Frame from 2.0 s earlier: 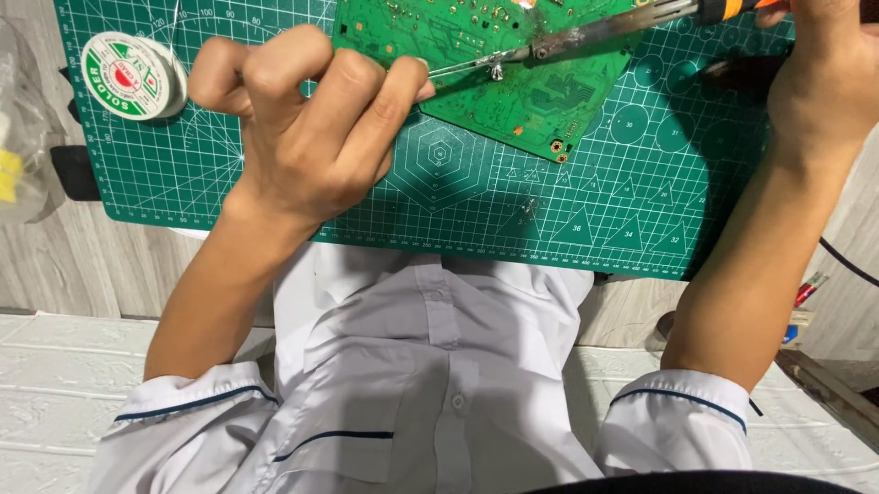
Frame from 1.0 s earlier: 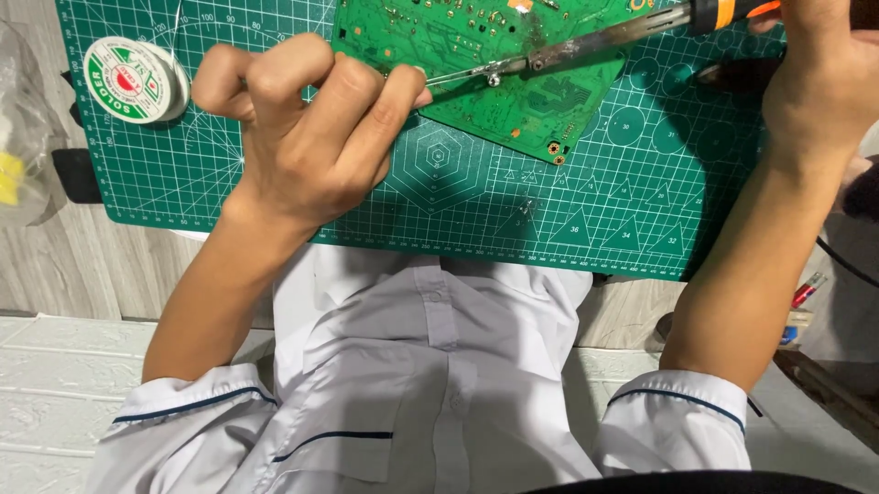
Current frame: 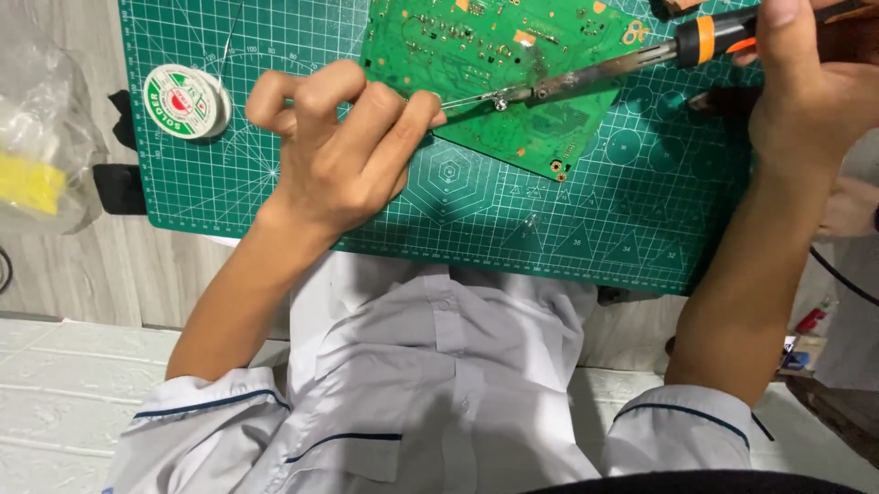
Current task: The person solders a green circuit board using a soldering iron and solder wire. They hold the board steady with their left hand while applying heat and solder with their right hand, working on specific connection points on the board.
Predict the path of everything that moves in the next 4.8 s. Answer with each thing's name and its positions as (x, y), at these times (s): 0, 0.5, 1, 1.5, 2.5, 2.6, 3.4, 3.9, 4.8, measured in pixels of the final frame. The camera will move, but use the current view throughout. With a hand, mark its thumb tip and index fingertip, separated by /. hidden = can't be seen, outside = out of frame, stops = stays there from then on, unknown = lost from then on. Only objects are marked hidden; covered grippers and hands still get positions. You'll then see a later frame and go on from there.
left hand: (432, 98)/(422, 104) (433, 88)/(419, 103) (430, 92)/(418, 97) (427, 88)/(418, 97) (425, 88)/(412, 94) (425, 88)/(412, 93) (419, 85)/(410, 91) (415, 82)/(403, 93) (424, 81)/(416, 102)
right hand: outside/(772, 19) outside/(775, 16) outside/(771, 22) outside/(778, 13) outside outside (777, 0)/(805, 17) outside/(801, 18) outside/(790, 10)

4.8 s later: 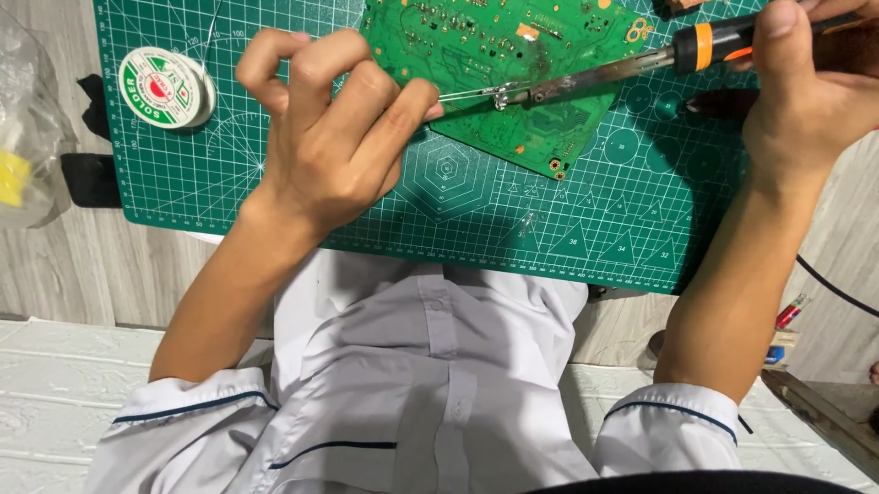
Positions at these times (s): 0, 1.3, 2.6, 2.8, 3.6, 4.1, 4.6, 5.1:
right hand: (780, 2)/(786, 15) outside/(769, 23) outside/(817, 4) outside/(789, 10) (776, 2)/(800, 19) (771, 4)/(797, 18) (778, 5)/(795, 16) outside/(786, 14)

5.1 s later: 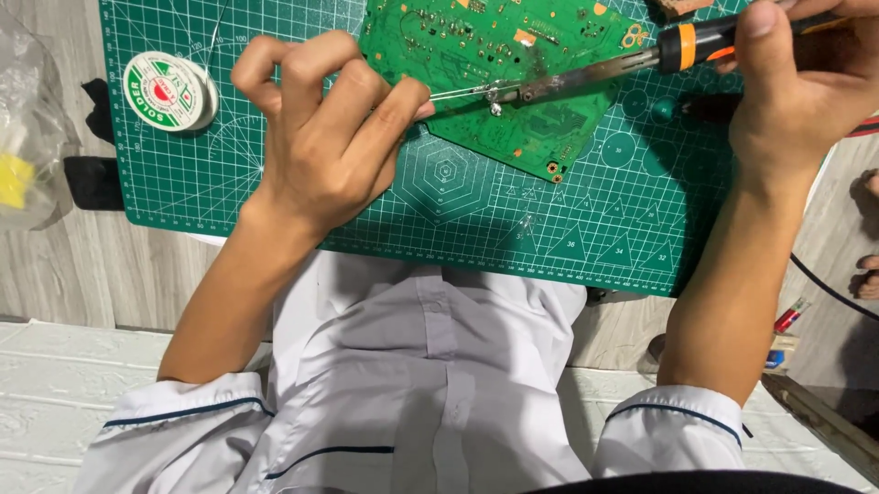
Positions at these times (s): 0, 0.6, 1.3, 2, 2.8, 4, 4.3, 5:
metal tweezers: (441, 96) (441, 95) (441, 96) (442, 100) (455, 122) stops
small metal component: (496, 86) (494, 88) (494, 89) (494, 93) (497, 115) stops
left hand: (413, 70)/(404, 100) (413, 73)/(404, 102) (415, 73)/(406, 102) (421, 77)/(407, 102) (431, 102)/(422, 127) (426, 107)/(426, 122) (435, 109)/(425, 120) (434, 117)/(426, 117)
right hand: (761, 4)/(777, 22) (766, 11)/(789, 30) (772, 0)/(781, 21) (771, 9)/(786, 27) (769, 2)/(770, 18) (769, 4)/(780, 21) (762, 0)/(780, 15) outside/(794, 10)

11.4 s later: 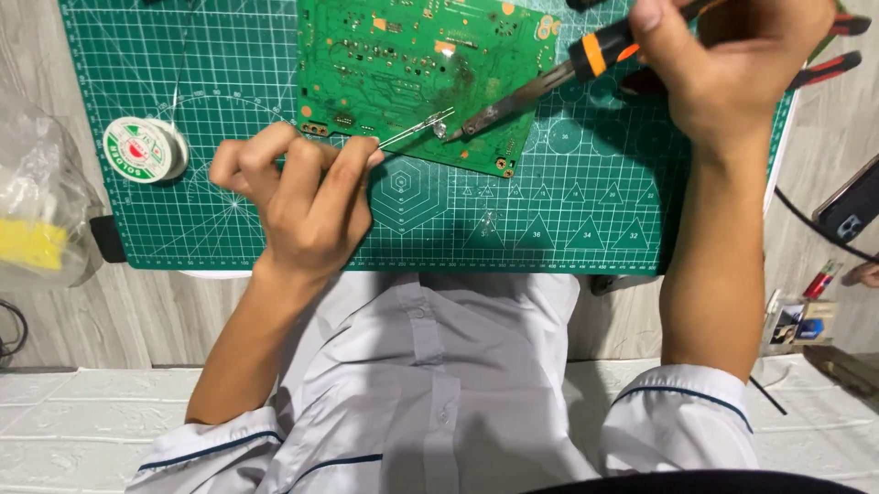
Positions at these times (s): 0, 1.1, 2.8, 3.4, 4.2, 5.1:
soldering iron with black and orange handle: (567, 69) (631, 21) hidden (635, 23) (639, 24) (641, 18)
metal tweezers: (390, 141) (378, 76) (408, 79) (381, 161) stops
small metal component: (435, 119) (426, 56) (452, 57) (419, 140) (422, 140) (405, 75)
left hand: (363, 145)/(366, 147) (353, 66)/(351, 93) (388, 74)/(381, 93) (393, 123)/(376, 108) (411, 136)/(399, 138) (401, 67)/(386, 71)
right hand: outside/(686, 8) outside unknown

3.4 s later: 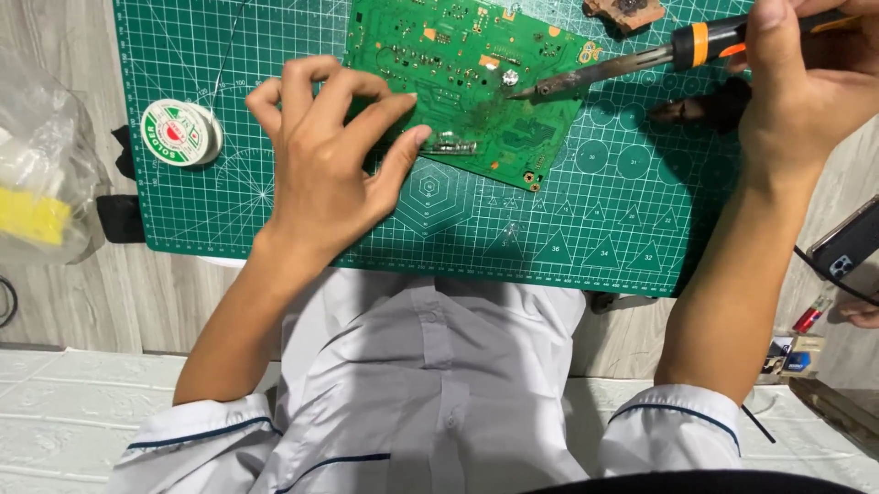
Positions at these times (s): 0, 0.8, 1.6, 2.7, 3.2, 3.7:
soldering iron with black and orange handle: (668, 52) (670, 53) (672, 48) (662, 21) (612, 16) (579, 12)
small metal component: (453, 145) (458, 146) (449, 81) (440, 47) stops
left hand: (430, 126)/(415, 110) (448, 141)/(435, 142) (447, 72)/(431, 76) (427, 41)/(422, 41) (429, 42)/(420, 44) (427, 48)/(417, 47)
right hand: (772, 0)/(796, 13) outside/(794, 2) outside/(796, 3) outside unknown

